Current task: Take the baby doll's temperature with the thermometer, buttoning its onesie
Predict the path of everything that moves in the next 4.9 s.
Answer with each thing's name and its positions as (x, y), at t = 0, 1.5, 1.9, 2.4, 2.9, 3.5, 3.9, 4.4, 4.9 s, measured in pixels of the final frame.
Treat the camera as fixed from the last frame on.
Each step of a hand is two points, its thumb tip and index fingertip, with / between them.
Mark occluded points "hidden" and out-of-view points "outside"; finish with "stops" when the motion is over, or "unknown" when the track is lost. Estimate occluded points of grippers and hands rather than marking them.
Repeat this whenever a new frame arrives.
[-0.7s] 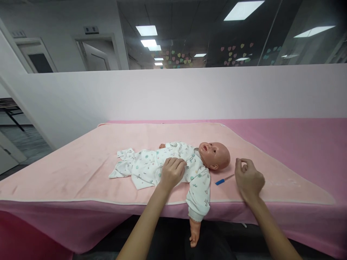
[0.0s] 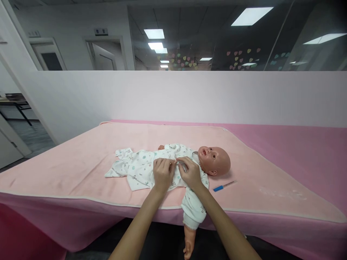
left hand: (174, 162)/(174, 166) (175, 165)/(179, 165) (160, 163)/(164, 160) (159, 164)/(162, 167) (160, 163)/(164, 166) (159, 163)/(162, 164) (159, 164)/(162, 162) (188, 160)/(191, 158) (186, 160)/(190, 156)
right hand: (182, 165)/(175, 160) (181, 162)/(178, 161) (182, 161)/(181, 162) (165, 168)/(157, 162) (166, 166)/(163, 163) (188, 161)/(186, 158) (191, 161)/(190, 156) (193, 158)/(193, 156) (192, 158)/(192, 159)

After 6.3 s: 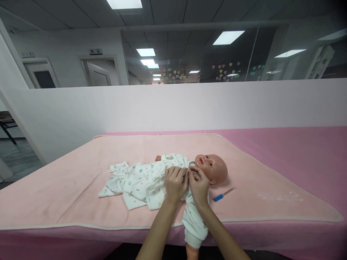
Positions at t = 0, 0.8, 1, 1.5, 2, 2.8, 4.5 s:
left hand: (187, 173)/(188, 171) (170, 169)/(174, 164) (172, 161)/(175, 157) (189, 173)/(188, 169) (171, 152)/(172, 159) (178, 155)/(180, 147) (169, 156)/(166, 160)
right hand: (190, 171)/(189, 168) (213, 186)/(207, 183) (230, 191)/(223, 186) (235, 189)/(229, 186) (240, 193)/(231, 194) (179, 152)/(179, 152) (219, 152)/(211, 154)

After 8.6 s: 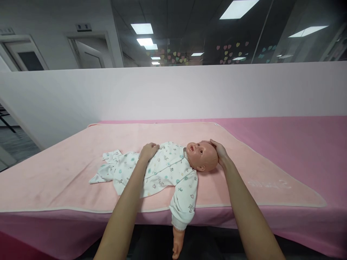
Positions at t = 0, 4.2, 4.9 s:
left hand: (157, 145)/(156, 146) (165, 140)/(166, 145) (165, 139)/(165, 145)
right hand: (209, 141)/(204, 143) (180, 148)/(181, 152) (177, 149)/(176, 151)

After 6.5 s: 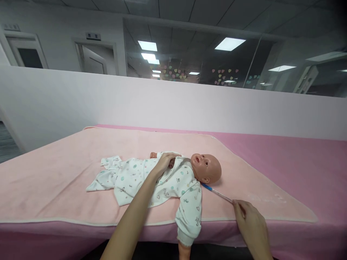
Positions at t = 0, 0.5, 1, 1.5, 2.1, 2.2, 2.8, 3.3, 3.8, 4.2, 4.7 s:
left hand: (178, 157)/(182, 158) (187, 169)/(189, 166) (182, 158)/(183, 158) (186, 162)/(187, 161) (187, 164)/(188, 162) (187, 164)/(187, 162) (187, 164)/(188, 161) (186, 165)/(188, 163) (184, 164)/(188, 163) (184, 164)/(186, 161) (184, 165)/(184, 160)
right hand: (236, 204)/(234, 205) (193, 173)/(191, 177) (186, 169)/(182, 165) (191, 168)/(184, 165) (188, 167)/(183, 165) (188, 167)/(183, 164) (188, 166)/(184, 163) (188, 165)/(185, 164) (189, 167)/(184, 164) (190, 168)/(185, 167) (186, 166)/(184, 163)

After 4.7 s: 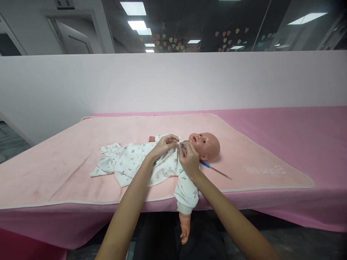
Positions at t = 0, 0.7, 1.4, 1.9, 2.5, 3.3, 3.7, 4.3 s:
left hand: (179, 146)/(179, 142) (179, 150)/(182, 141) (154, 162)/(159, 152) (154, 147)/(156, 146) (172, 153)/(171, 153) (173, 155)/(172, 154) (174, 158)/(172, 156) (172, 155)/(170, 154)
right hand: (182, 147)/(179, 145) (183, 146)/(181, 144) (183, 146)/(181, 143) (173, 150)/(169, 145) (174, 151)/(171, 152) stops

